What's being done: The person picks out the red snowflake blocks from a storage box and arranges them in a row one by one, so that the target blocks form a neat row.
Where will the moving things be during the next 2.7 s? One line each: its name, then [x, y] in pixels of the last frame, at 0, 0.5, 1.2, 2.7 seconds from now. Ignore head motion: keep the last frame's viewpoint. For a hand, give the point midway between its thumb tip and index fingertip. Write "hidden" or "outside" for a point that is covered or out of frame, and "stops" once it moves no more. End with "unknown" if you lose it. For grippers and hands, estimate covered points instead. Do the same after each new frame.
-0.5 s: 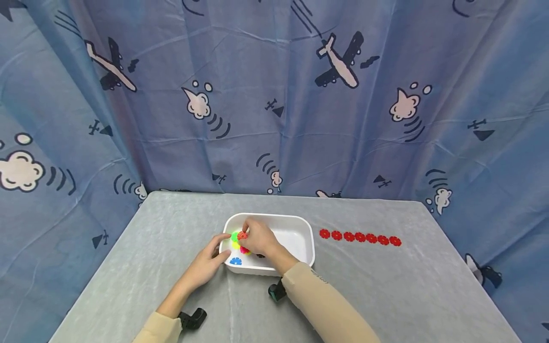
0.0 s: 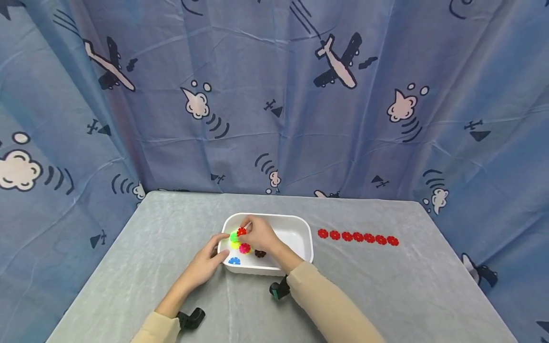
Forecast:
red snowflake block: [242, 232] [256, 231] [311, 225] [406, 239]
right hand: [250, 233] [264, 232] [319, 226] [416, 237]

